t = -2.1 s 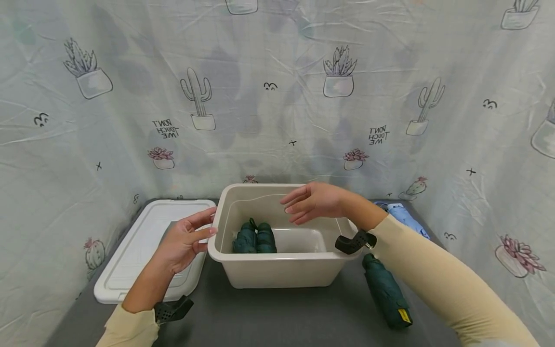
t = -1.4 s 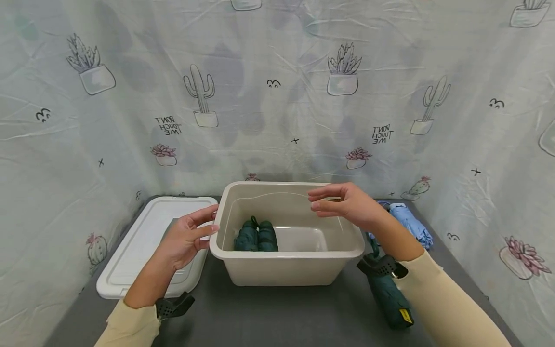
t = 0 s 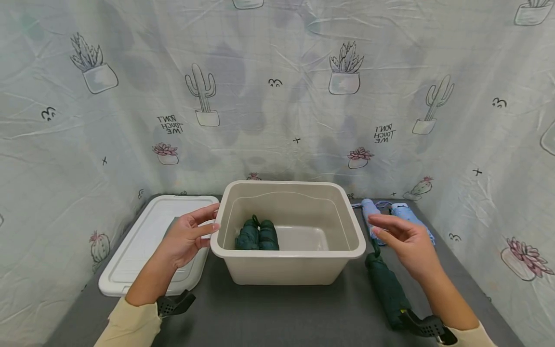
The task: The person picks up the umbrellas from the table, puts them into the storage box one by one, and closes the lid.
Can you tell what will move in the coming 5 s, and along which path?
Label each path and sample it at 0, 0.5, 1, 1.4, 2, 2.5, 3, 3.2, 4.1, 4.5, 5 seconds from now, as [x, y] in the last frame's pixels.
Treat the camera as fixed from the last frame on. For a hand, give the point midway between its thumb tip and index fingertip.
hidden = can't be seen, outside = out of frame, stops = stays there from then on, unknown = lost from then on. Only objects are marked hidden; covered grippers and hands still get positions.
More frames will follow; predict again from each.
right hand: [372, 226] [375, 242] [378, 254] [379, 264] [381, 275] [381, 284] [378, 287] stops

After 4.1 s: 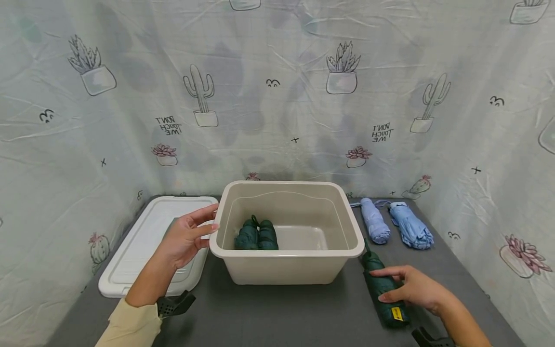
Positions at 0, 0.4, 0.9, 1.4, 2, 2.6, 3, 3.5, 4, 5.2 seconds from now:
dark green folded umbrella with yellow tag: [384, 290] [385, 291] [386, 289] [387, 286] [389, 274] [390, 264] [389, 256] [389, 244] [381, 228] [340, 207]
right hand: [375, 289] [377, 288] [377, 287] [378, 284] [379, 271] [379, 261] [379, 253] [379, 237] [372, 222] [330, 201]

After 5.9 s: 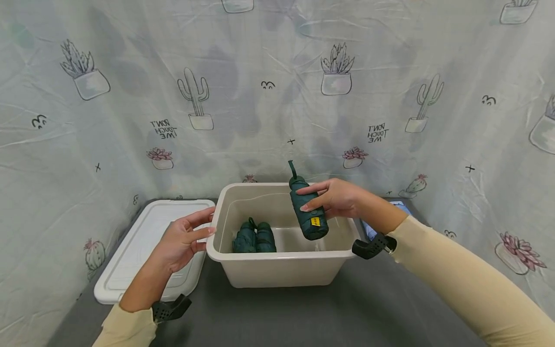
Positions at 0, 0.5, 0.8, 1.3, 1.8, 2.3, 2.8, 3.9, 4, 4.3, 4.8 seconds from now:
dark green folded umbrella with yellow tag: [308, 208] [297, 210] [293, 216] [290, 226] [287, 230] [282, 238] stops
right hand: [298, 201] [286, 204] [282, 210] [278, 221] [274, 226] [277, 233] [277, 231] [308, 193] [314, 191] [336, 184] [364, 188]

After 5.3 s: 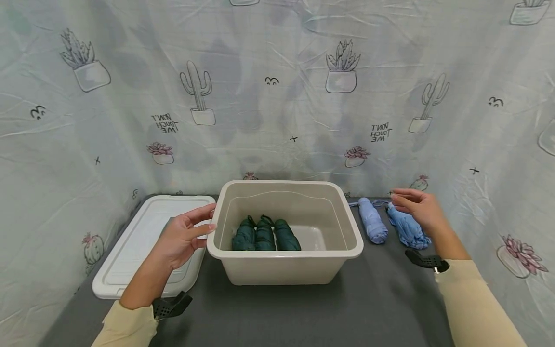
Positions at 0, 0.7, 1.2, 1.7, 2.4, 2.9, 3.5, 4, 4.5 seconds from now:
light blue loosely folded umbrella: [408, 227] [408, 227] [408, 227] [408, 227] [406, 225] [407, 226] [406, 229] [406, 222] [403, 211]
right hand: [391, 194] [399, 205] [398, 214] [398, 218] [394, 222] [395, 223] [395, 221] [392, 212] [391, 198]

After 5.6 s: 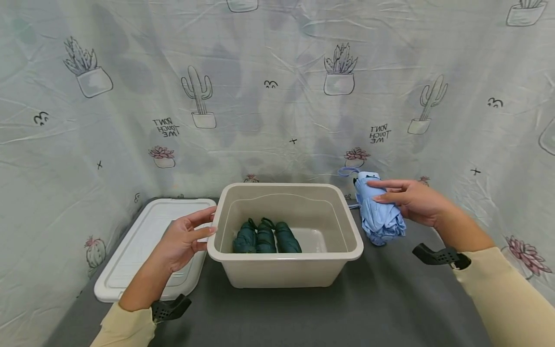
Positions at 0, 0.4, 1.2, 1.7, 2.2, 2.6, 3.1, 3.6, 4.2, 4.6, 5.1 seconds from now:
light blue loosely folded umbrella: [378, 206] [366, 205] [332, 211] [317, 218] [309, 223] [307, 228] [302, 233] [310, 237] stops
right hand: [369, 191] [356, 189] [322, 198] [305, 207] [297, 214] [293, 220] [295, 225] [303, 215] [320, 194] [338, 184] [355, 185]

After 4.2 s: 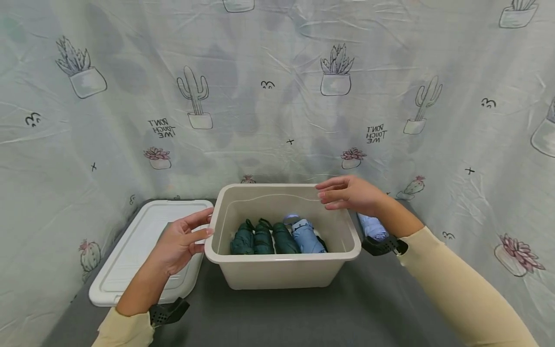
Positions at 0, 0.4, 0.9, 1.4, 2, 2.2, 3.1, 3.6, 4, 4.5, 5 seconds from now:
right hand: [318, 194] [336, 184] [353, 184] [362, 195] [362, 211] [361, 214] [362, 217] stops

